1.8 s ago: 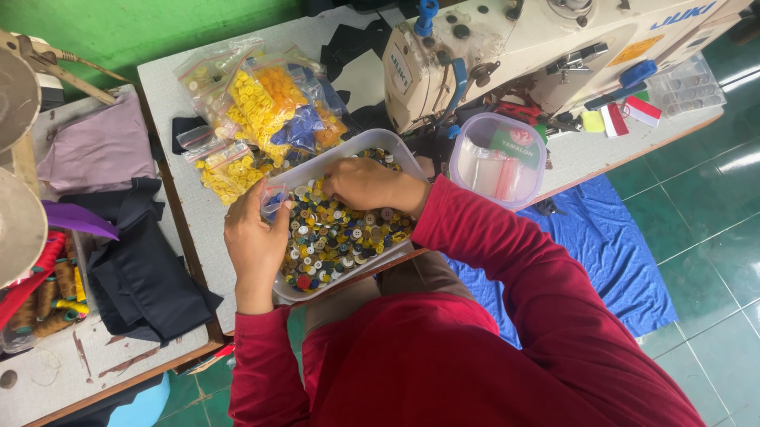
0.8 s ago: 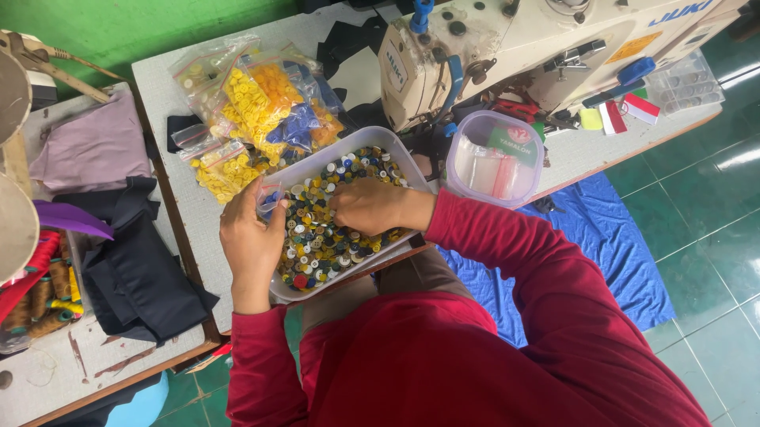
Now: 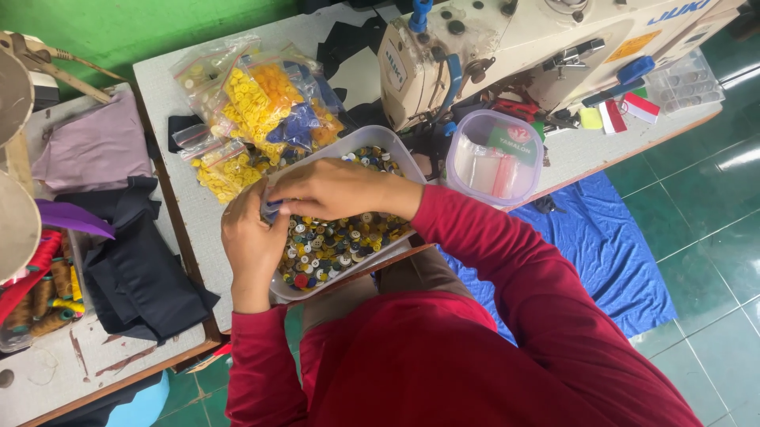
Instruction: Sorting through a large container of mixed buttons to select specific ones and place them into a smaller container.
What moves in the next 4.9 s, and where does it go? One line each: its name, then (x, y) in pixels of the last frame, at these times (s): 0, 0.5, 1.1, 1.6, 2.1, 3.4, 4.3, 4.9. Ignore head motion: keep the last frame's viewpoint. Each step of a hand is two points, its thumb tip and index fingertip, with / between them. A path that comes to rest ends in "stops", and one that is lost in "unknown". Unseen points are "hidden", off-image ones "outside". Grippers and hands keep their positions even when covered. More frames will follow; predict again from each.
right hand: (278, 210)/(265, 203) (347, 228)/(348, 227) (359, 235)/(356, 227) (354, 221)/(359, 216) (287, 187)/(279, 187) (339, 170)/(329, 180) (332, 174)/(334, 181) (335, 175)/(341, 177)

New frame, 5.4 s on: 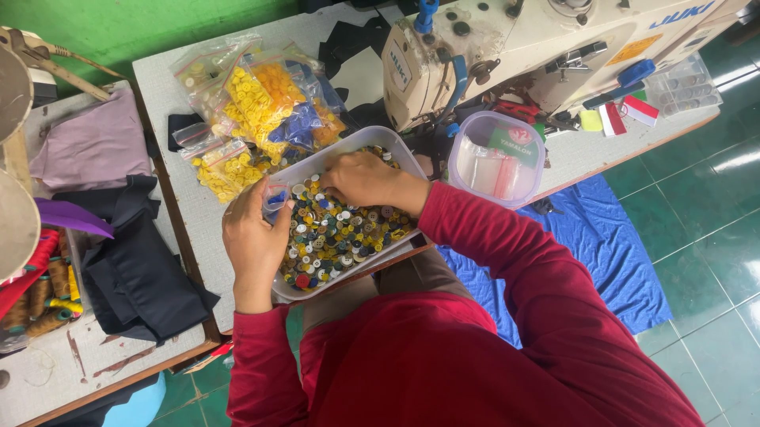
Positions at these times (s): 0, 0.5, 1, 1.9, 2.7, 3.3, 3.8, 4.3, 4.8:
right hand: (330, 192)/(332, 189) (327, 201)/(320, 198) (325, 199)/(323, 197) (336, 186)/(338, 188) (302, 190)/(297, 190) (365, 170)/(358, 167) (334, 172)/(327, 176) (341, 175)/(333, 173) (348, 168)/(341, 168)

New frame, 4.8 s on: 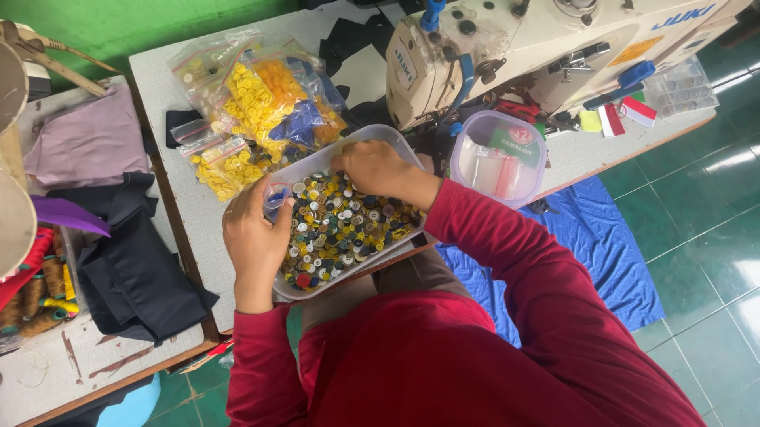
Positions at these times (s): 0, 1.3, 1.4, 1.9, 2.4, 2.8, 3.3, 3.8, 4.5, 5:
right hand: (349, 167)/(342, 167) (287, 186)/(274, 190) (278, 195)/(265, 197) (352, 178)/(335, 179) (348, 174)/(348, 171) (350, 174)/(353, 178) (349, 185)/(354, 190) (349, 183)/(344, 186) (348, 193)/(343, 198) (338, 186)/(341, 182)

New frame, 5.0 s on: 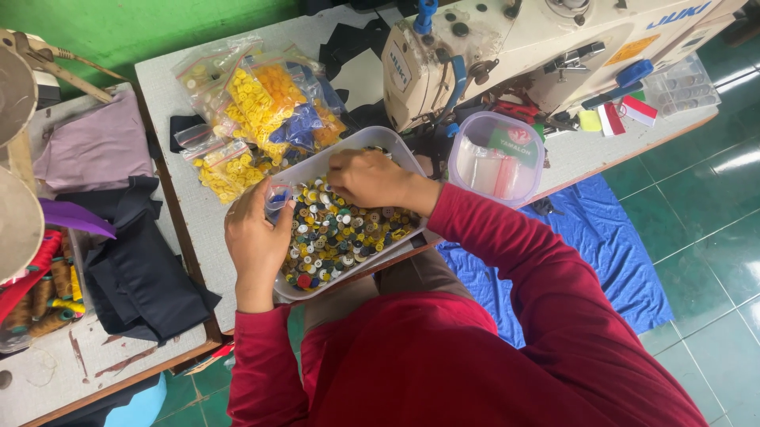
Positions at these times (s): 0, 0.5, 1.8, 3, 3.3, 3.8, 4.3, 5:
small zip bag of blue buttons: (278, 200) (278, 205) (312, 199) (330, 196) (325, 202) stops
left hand: (292, 202)/(269, 179) (296, 201)/(274, 179) (310, 195)/(294, 159) (307, 201)/(302, 195) (316, 201)/(310, 198) (320, 207)/(316, 208) (327, 209)/(318, 211) (321, 201)/(315, 203)
right hand: (335, 188)/(338, 184) (287, 194)/(273, 198) (316, 178)/(312, 177) (328, 183)/(337, 183) (322, 194)/(327, 196) (326, 198)/(327, 198) (325, 204)/(334, 206) (323, 195)/(325, 197)

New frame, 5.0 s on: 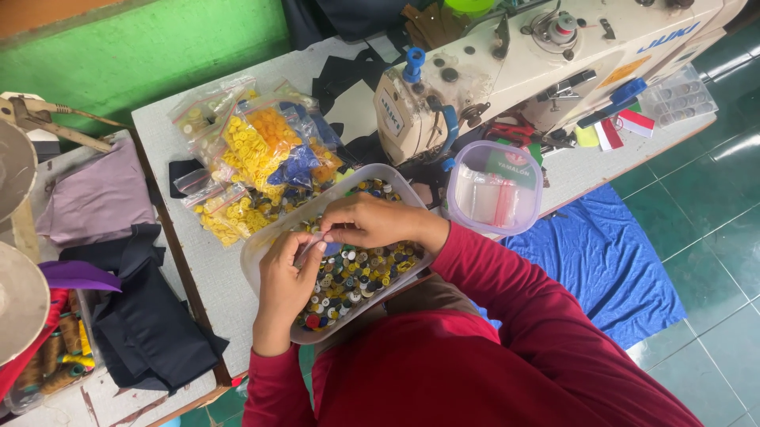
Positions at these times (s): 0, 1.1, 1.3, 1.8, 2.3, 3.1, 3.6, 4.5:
small zip bag of blue buttons: (325, 244) (312, 229) (315, 233) (312, 239) (298, 186) (258, 129) stops
left hand: (321, 241)/(315, 243) (296, 233)/(295, 235) (304, 236)/(297, 221) (315, 239)/(295, 213) (311, 235)/(269, 208) (333, 247)/(324, 228) (314, 238)/(314, 223) (316, 268)/(304, 247)
right hand: (322, 238)/(325, 239) (320, 253)/(307, 226) (325, 254)/(324, 236) (325, 228)/(326, 238) (314, 195)/(305, 179) (273, 147)/(259, 128) (349, 235)/(338, 224) (475, 193)/(470, 181)

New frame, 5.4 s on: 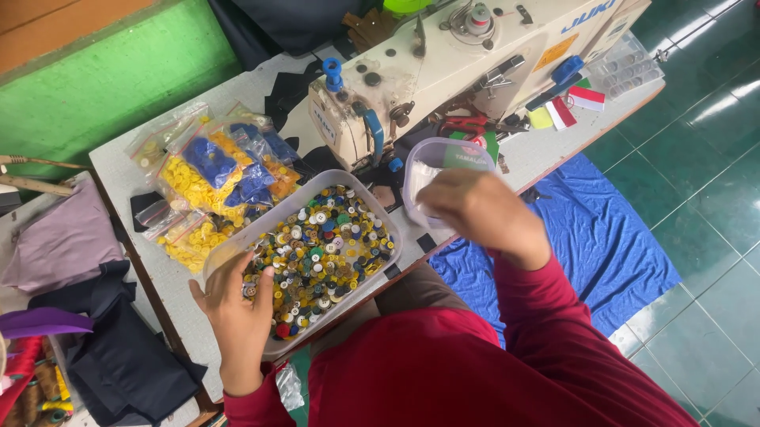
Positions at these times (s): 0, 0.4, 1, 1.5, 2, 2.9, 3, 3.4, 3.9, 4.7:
small empty clear zip bag: (425, 190) (295, 257) (286, 253) (288, 264) (276, 250) (277, 257) (274, 261) (248, 249) (228, 251) (233, 247)
left hand: (271, 272)/(257, 259) (289, 260)/(290, 252) (274, 250)/(270, 251) (272, 249)/(279, 249) (272, 252)/(262, 257) (306, 266)/(270, 228) (302, 262)/(267, 228) (266, 251)/(240, 229) (251, 245)/(210, 226) (256, 244)/(218, 224)
right hand: (419, 205)/(427, 208) (282, 246)/(267, 235) (290, 240)/(263, 213) (284, 239)/(275, 241) (290, 252)/(269, 249) (291, 247)/(276, 249) (288, 247)/(268, 248) (254, 237)/(252, 235) (302, 324)/(274, 335) (296, 236)/(287, 245)

